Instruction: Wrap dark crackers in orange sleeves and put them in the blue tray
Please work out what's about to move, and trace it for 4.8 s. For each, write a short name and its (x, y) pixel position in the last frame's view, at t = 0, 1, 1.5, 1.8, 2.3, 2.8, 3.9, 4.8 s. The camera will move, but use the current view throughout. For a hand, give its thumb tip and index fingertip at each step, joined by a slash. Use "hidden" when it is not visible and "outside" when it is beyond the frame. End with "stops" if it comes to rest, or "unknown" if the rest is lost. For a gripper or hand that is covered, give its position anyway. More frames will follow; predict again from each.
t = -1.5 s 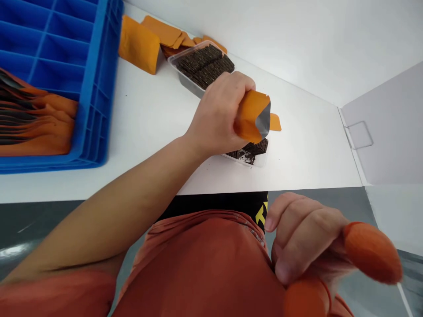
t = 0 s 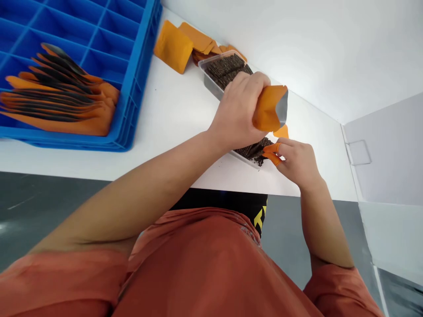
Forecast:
orange foil-lined sleeve: (270, 108) (271, 116) (277, 125) (276, 124) (280, 129) (284, 132) (281, 125) (217, 47)
left hand: (266, 113)/(267, 100) (264, 117)/(270, 103) (269, 126)/(278, 112) (272, 126)/(277, 109) (275, 135)/(281, 113) (288, 144)/(288, 124) (262, 127)/(274, 129) (215, 37)/(222, 41)
right hand: (267, 151)/(271, 157) (291, 138)/(297, 141) (287, 135)/(290, 132) (280, 143)/(280, 134) (276, 149)/(286, 138) (292, 142)/(294, 139) (304, 157)/(306, 151) (288, 154)/(286, 150)

